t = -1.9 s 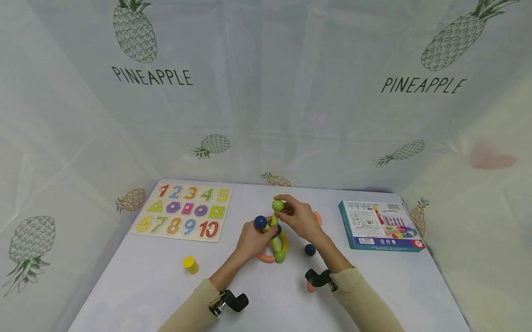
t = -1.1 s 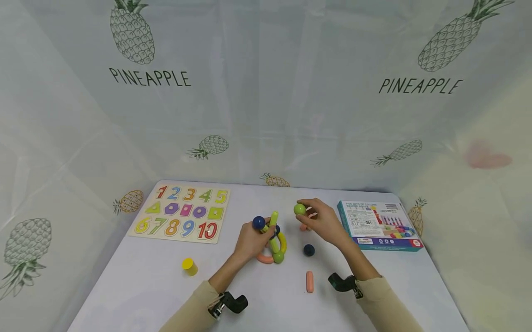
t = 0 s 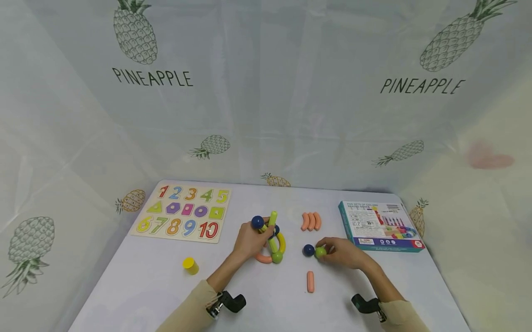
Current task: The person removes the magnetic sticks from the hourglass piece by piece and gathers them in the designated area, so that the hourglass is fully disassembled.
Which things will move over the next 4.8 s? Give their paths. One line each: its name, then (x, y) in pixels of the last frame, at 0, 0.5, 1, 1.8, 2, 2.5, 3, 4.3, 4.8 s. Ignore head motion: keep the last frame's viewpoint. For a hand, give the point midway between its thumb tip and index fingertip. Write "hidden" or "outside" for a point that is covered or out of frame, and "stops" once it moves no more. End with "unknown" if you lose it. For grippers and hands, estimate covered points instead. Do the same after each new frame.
light green magnetic stick: (273, 219) (273, 219) (273, 219) (275, 217) (279, 215) (315, 247) (324, 284) (314, 279) (314, 279)
right hand: (321, 257) (321, 251) (287, 222) (275, 218) (279, 215) (315, 246) (325, 283) (297, 246) (263, 223)

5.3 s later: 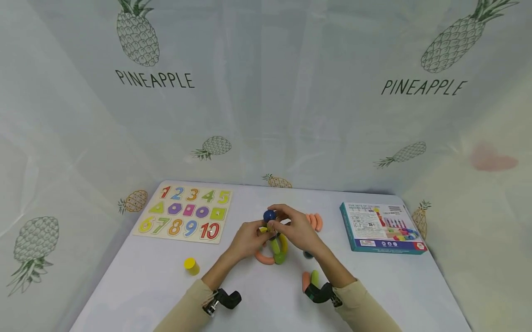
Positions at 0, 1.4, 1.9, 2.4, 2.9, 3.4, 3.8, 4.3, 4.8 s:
dark blue magnetic ball: (269, 217) (336, 254) (332, 255) stops
right hand: (269, 219) (337, 258) (333, 260) (334, 259) (333, 246) (281, 230) (265, 226) (269, 224) (275, 226)

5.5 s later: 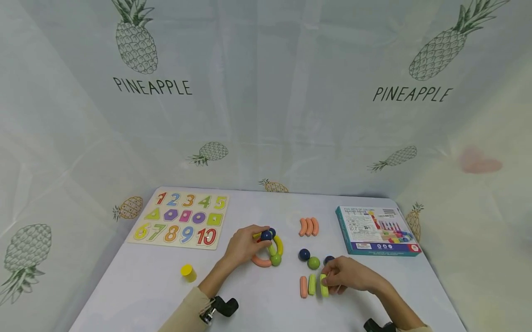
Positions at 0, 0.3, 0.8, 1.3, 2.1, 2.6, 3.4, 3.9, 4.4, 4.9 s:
dark blue magnetic ball: (267, 236) (267, 236) (267, 236) (267, 236) (268, 236) (268, 235) (267, 235) (270, 235) (285, 233) (291, 248)
right hand: (324, 285) (326, 293) (322, 286) (321, 274) (266, 239) (265, 238) (266, 237) (269, 235) (283, 235) (292, 253)

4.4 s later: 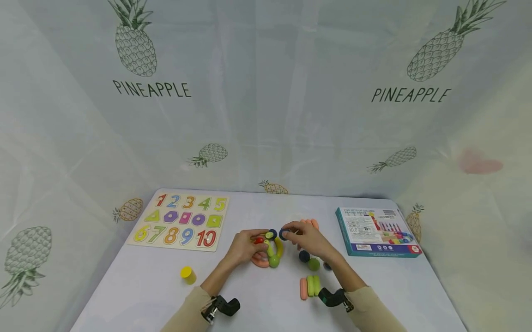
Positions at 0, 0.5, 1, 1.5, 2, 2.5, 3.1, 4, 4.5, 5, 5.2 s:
dark blue magnetic ball: (284, 234) (291, 250) (291, 253) stops
light green magnetic stick: (269, 235) (269, 235) (269, 235) (269, 235) (269, 235) (266, 233) (267, 231) (326, 262) (326, 286) stops
right hand: (283, 236) (292, 255) (292, 258) (293, 257) (274, 239) (267, 238) (267, 236) (326, 264) (328, 289) (326, 279) (309, 268)

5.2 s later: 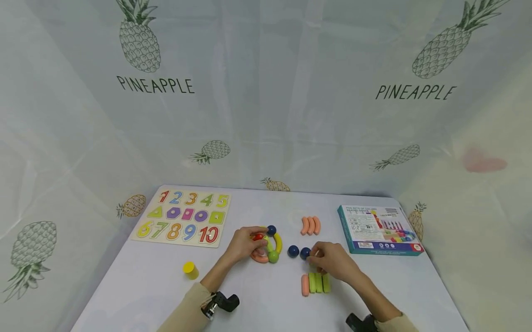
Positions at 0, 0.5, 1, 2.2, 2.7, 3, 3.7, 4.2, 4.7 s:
light green magnetic stick: (269, 246) (267, 241) (266, 242) (312, 240) (335, 282) stops
left hand: (269, 240) (267, 241) (263, 241) (255, 243) (255, 244) (255, 246) stops
right hand: (311, 265) (269, 249) (267, 250) (313, 247) (338, 287) (335, 289) (283, 256) (257, 242) (254, 241)

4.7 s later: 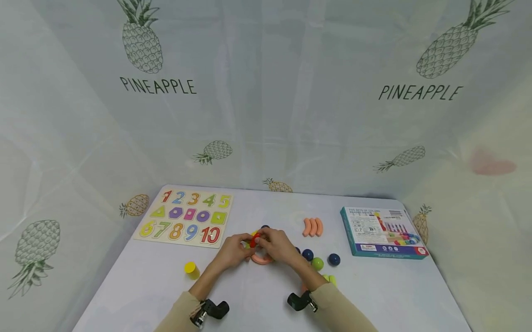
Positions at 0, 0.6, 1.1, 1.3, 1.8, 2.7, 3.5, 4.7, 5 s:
red magnetic stick: (254, 241) (274, 232) (338, 264) (345, 279) (340, 286) stops
right hand: (256, 242) (276, 233) (339, 265) (347, 280) (342, 287) (273, 271) (257, 261) (253, 261) (252, 261)

